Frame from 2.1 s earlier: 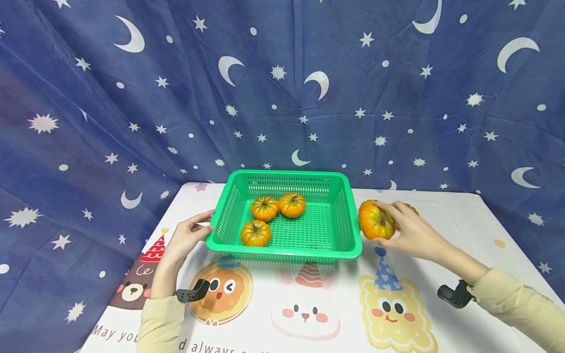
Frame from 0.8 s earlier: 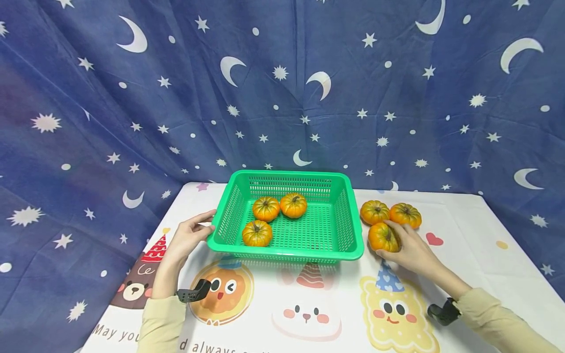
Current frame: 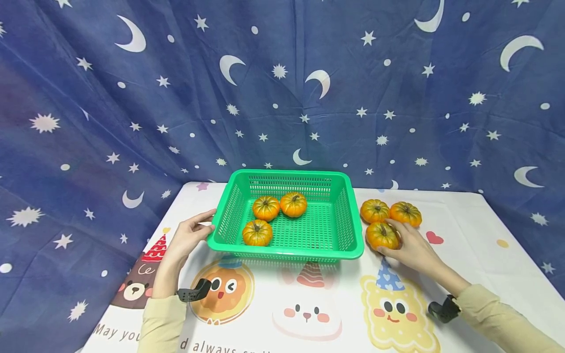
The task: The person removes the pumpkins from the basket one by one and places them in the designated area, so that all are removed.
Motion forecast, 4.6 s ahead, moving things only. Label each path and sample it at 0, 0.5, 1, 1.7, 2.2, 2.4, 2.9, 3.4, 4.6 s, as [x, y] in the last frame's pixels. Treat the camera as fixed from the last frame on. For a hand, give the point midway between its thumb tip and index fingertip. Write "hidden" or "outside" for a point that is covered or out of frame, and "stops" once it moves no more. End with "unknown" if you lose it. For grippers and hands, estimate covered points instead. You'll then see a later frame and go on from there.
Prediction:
right hand: [381, 234] [385, 226] [374, 202] [340, 182] [313, 179] [305, 179] [293, 180] [287, 188] [288, 203]

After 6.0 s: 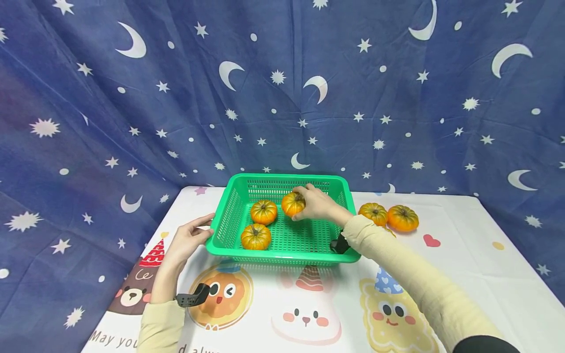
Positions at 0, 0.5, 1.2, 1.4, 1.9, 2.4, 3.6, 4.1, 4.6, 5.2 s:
small orange pumpkin: [294, 205] [298, 200] [317, 206] [326, 207] [348, 209] [365, 212] [406, 225] [416, 234] [417, 239] [414, 241]
right hand: [292, 205] [294, 201] [315, 207] [322, 207] [343, 209] [360, 212] [403, 225] [412, 231] [413, 237] [411, 240]

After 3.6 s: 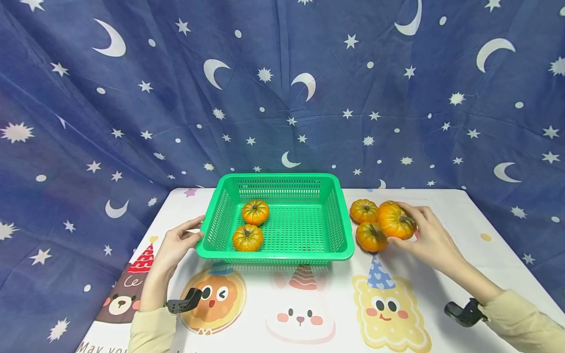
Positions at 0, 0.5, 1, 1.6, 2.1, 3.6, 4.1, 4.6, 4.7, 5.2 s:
small orange pumpkin: [396, 222] [406, 229] [408, 234] [404, 236] stops
right hand: [393, 221] [403, 227] [404, 232] [402, 235] [401, 236] [396, 214] [368, 199] [339, 193] [333, 193] [310, 194]

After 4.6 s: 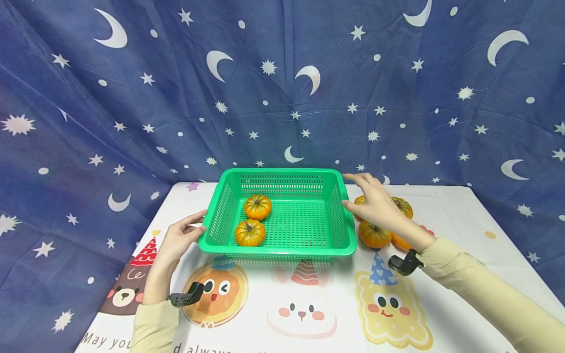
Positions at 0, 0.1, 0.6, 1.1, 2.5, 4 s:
right hand: [342, 189] [337, 189] [313, 190] [287, 197] [251, 219] [246, 237]

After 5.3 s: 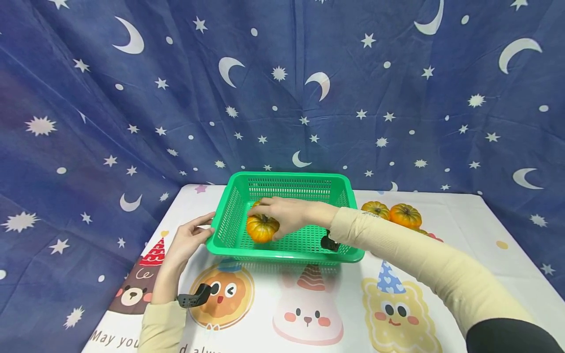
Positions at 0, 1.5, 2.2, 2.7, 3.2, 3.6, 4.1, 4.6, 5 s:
small orange pumpkin: [262, 227] [319, 223] [345, 227] [358, 231] [372, 237] [381, 242] [387, 249] [390, 261] [390, 266]
right hand: [260, 229] [315, 224] [340, 228] [354, 232] [367, 239] [375, 242] [383, 251] [386, 262] [385, 266]

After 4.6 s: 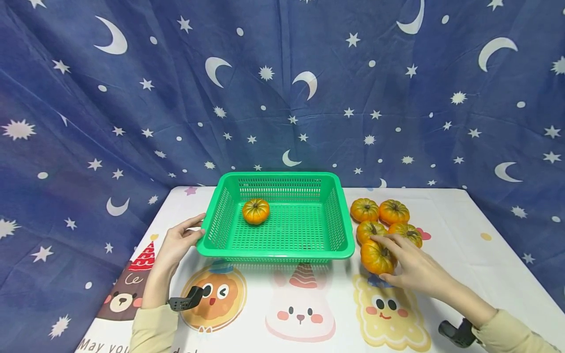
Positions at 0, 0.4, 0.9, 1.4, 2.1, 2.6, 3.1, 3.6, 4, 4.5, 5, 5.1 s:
right hand: [375, 257] [375, 261] [376, 265] [378, 265] [379, 266] [380, 260] [378, 244] [371, 222] [354, 201] [326, 184] [297, 179] [292, 180]

